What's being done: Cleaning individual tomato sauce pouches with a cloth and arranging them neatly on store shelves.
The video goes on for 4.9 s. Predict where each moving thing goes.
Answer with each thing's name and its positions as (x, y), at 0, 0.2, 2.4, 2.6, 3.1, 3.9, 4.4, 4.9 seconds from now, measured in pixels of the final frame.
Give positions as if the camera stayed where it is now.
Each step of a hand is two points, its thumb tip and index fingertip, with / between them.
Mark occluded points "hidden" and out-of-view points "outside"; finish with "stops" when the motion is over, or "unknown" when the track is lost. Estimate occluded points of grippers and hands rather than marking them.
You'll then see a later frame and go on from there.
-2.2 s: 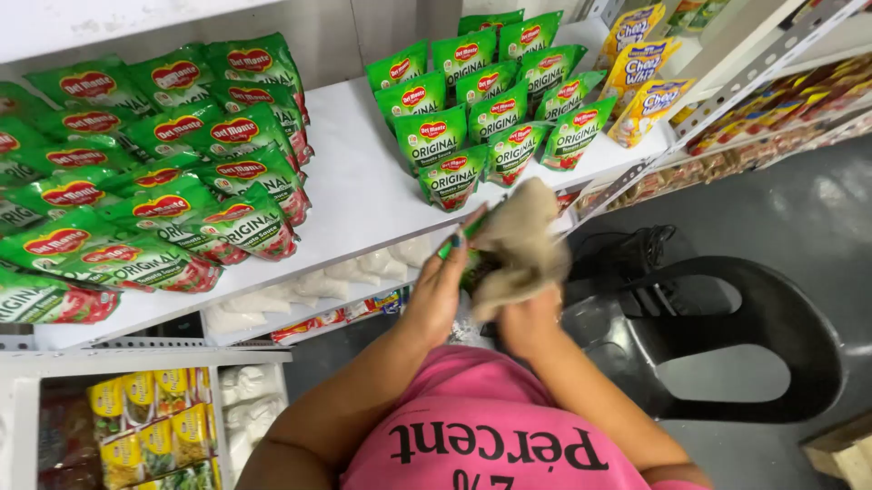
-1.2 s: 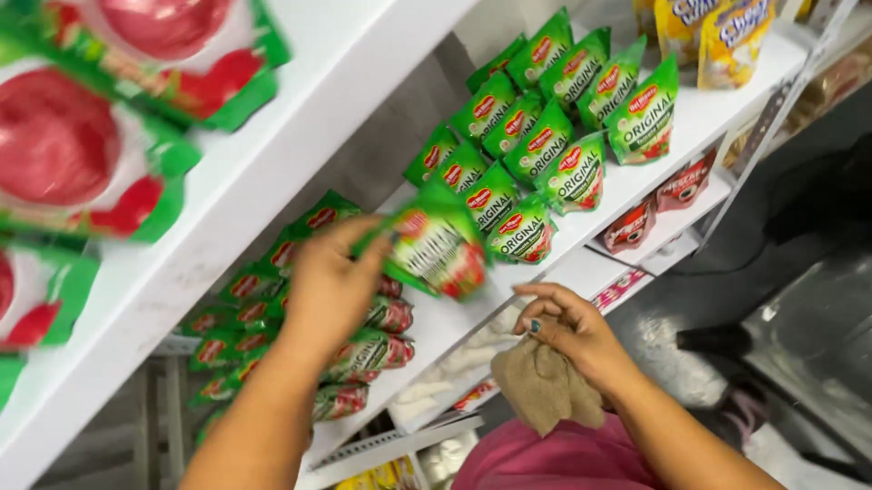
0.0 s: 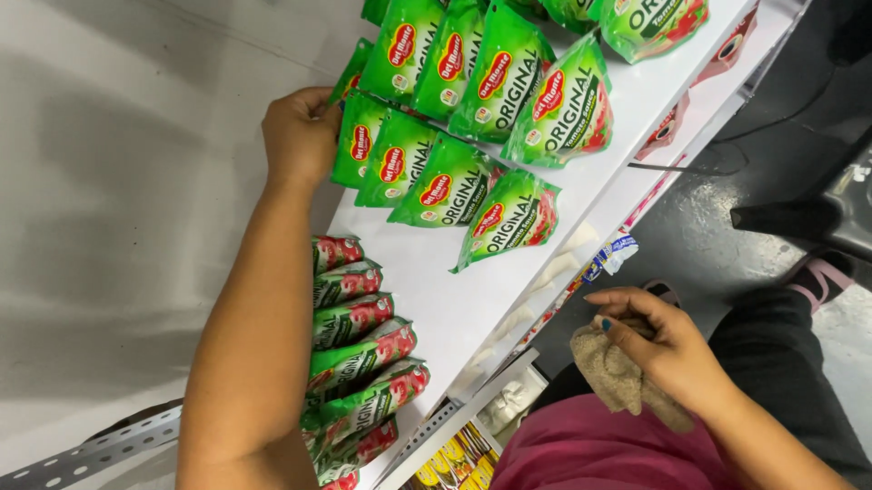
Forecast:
beige cleaning cloth: (620, 370) (624, 374) (730, 312) (637, 331) (440, 357) (462, 233) (449, 250) (455, 234)
bunch of green tomato sauce pouches: (365, 408) (365, 408) (365, 408) (365, 408) (325, 389) (331, 369) (309, 399) (307, 397)
left hand: (335, 113)/(342, 98) (331, 106)/(338, 92) (588, 457)/(573, 436) (498, 418)/(464, 405) (347, 381)/(216, 368) (319, 350)/(271, 346) (302, 366)/(244, 385) (299, 364)/(277, 383)
right hand: (608, 333)/(591, 302) (612, 334)/(594, 304) (690, 283)/(702, 281) (611, 306)/(601, 288) (392, 339)/(269, 288) (379, 278)/(355, 258) (375, 286)/(346, 273) (378, 274)/(360, 263)

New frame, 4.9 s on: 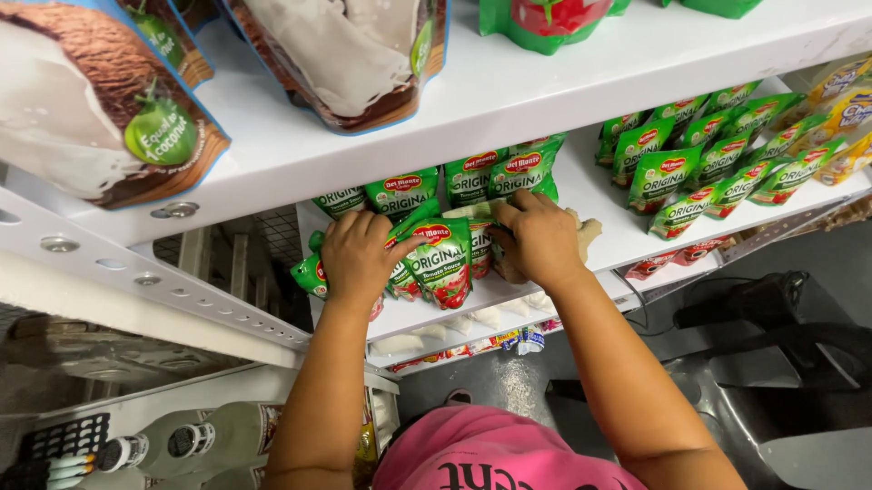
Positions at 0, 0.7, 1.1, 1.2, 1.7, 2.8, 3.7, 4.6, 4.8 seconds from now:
beige cleaning cloth: (583, 238) (767, 349) outside outside (756, 481) (667, 428) hidden (844, 381) outside
bunch of green tomato sauce pouches: (429, 253) (681, 334) (786, 412) (781, 412) (753, 411) (810, 414) stops
bunch of green tomato sauce pouches: (463, 180) (463, 180) (463, 180) (463, 180) (463, 180) (463, 180) (482, 177) (657, 349) (698, 439)
left hand: (428, 234)/(384, 236) (588, 333)/(536, 330) (721, 414)/(682, 399) (731, 429)/(699, 415) (717, 447)/(704, 443) (597, 415)/(611, 393) (483, 162)/(485, 91) (666, 329)/(681, 325) (724, 418)/(722, 414)
right hand: (499, 232)/(499, 217) (666, 334)/(682, 352) (764, 469)/(773, 465) (760, 469)/(767, 465) (716, 433)/(723, 433) (659, 407)/(652, 379) unknown

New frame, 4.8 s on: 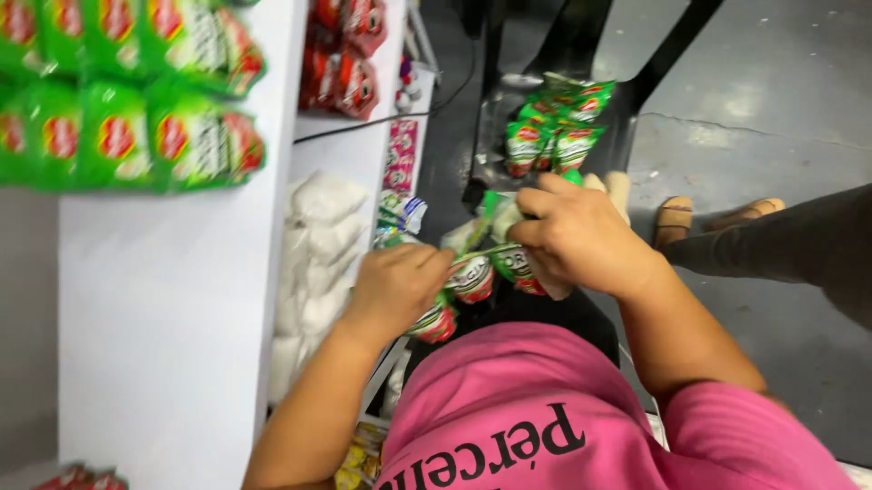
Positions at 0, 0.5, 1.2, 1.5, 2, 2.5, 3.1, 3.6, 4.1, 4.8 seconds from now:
beige cleaning cloth: (610, 195) (622, 188) (605, 151) (612, 147) (613, 146) (655, 163) (679, 144) (650, 126) (651, 138) (573, 188)
bunch of green tomato sauce pouches: (477, 265) (577, 168) (579, 126) (590, 120) (593, 121) (592, 125) (593, 117) (593, 110) (597, 105) (590, 112)
left hand: (451, 265)/(451, 257) (569, 181)/(566, 186) (591, 151)/(587, 150) (591, 161)/(588, 161) (578, 177)/(571, 153) (576, 170)/(565, 148) (561, 172)/(558, 143) (562, 157)/(553, 139) (571, 138)/(562, 134) (555, 137)/(549, 130)
right hand: (523, 240)/(528, 241) (638, 149)/(639, 146) (606, 111)/(607, 105) (609, 117)/(606, 103) (611, 155)/(608, 126) (594, 164)/(591, 156) (615, 148)/(614, 156) (599, 121)/(594, 112) (601, 132)/(618, 109) (574, 154)/(601, 152)

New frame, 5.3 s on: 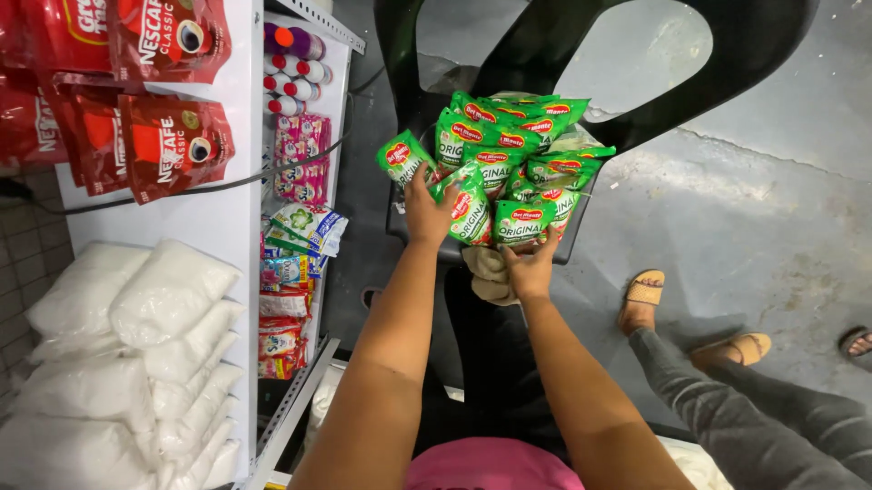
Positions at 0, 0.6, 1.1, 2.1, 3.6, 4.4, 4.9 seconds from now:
beige cleaning cloth: (489, 275) (426, 357) outside outside (542, 436) (474, 417) outside
bunch of green tomato sauce pouches: (515, 207) (553, 309) stops
pair of green tomato sauce pouches: hidden outside outside outside (497, 376) hidden hidden
green tomato sauce pouch: hidden hidden hidden hidden hidden (430, 409) outside
left hand: (458, 189)/(424, 165) (409, 383)/(386, 347) outside outside (518, 418)/(488, 419) (399, 382)/(420, 379) outside
right hand: (503, 250)/(551, 227) (432, 325)/(426, 319) outside outside (495, 418)/(506, 402) (506, 421)/(506, 393) outside

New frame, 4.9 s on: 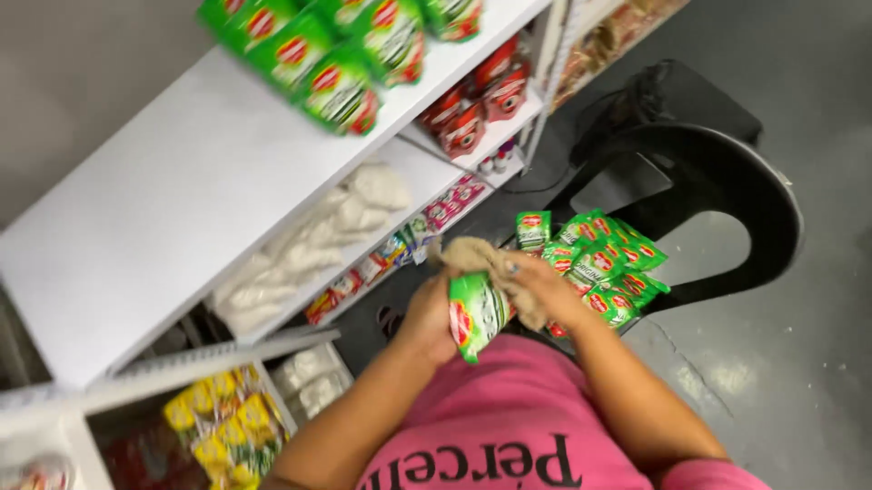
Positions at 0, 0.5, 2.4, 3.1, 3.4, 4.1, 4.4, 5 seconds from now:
beige cleaning cloth: (493, 269) (438, 261) (205, 302) (333, 334) (291, 306) (236, 315) (250, 330) (254, 301)
green tomato sauce pouch: (476, 313) (357, 236) (224, 225) (206, 257) (207, 254) (124, 261) (82, 276) (170, 244)
left hand: (456, 264)/(477, 275) (403, 279)/(368, 222) (295, 327)/(269, 294) (165, 253)/(258, 220) (160, 248)/(240, 209) (111, 270)/(178, 206) (142, 308)/(142, 217) (150, 248)/(164, 219)
right hand: (517, 263)/(500, 256) (426, 252)/(420, 240) (217, 367)/(206, 314) (412, 346)/(395, 364) (289, 343)/(318, 266) (241, 359)/(223, 304) (260, 331)/(239, 295) (232, 273)/(235, 226)

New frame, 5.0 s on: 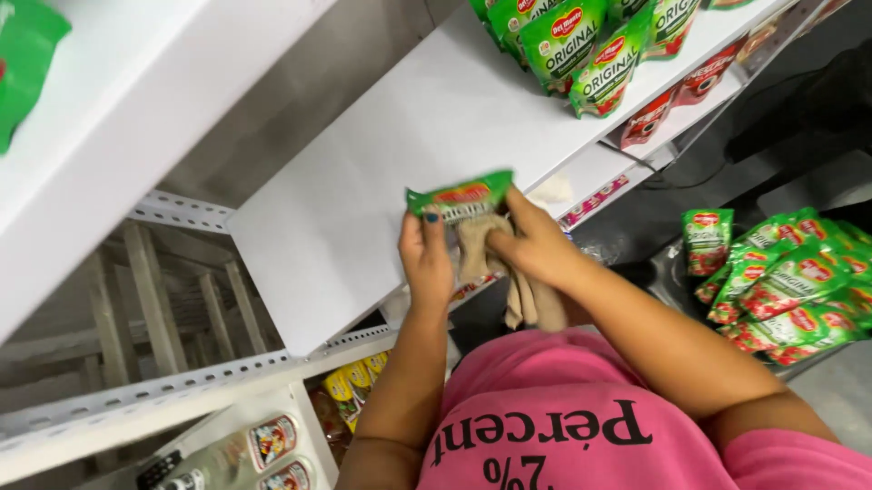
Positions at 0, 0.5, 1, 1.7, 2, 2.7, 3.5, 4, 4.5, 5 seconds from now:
beige cleaning cloth: (507, 272) (478, 215) (471, 217) (762, 324) (724, 291) (740, 294) (653, 301) (562, 349) (562, 378) (496, 405)
green tomato sauce pouch: (461, 207) (397, 109) (379, 87) hidden hidden hidden (364, 60) stops
green tomato sauce pouch: hidden hidden hidden (785, 263) (764, 260) (787, 258) (652, 240) (556, 255) (564, 308) (493, 346)
left hand: (433, 212)/(436, 186) (380, 114)/(372, 103) (383, 98)/(372, 92) (703, 309)/(731, 287) (706, 344)/(733, 326) (680, 343)/(695, 326) (628, 288)/(631, 275) (529, 280)/(542, 251) (537, 334)/(490, 257) (472, 341)/(533, 298)
right hand: (488, 242)/(485, 196) (434, 165)/(442, 108) (444, 168)/(460, 111) (764, 332)/(808, 323) (721, 287)/(760, 295) (761, 296)/(762, 295) (642, 327)/(651, 274) (604, 402)/(578, 353) (552, 349)/(576, 328) (508, 367)/(526, 295)

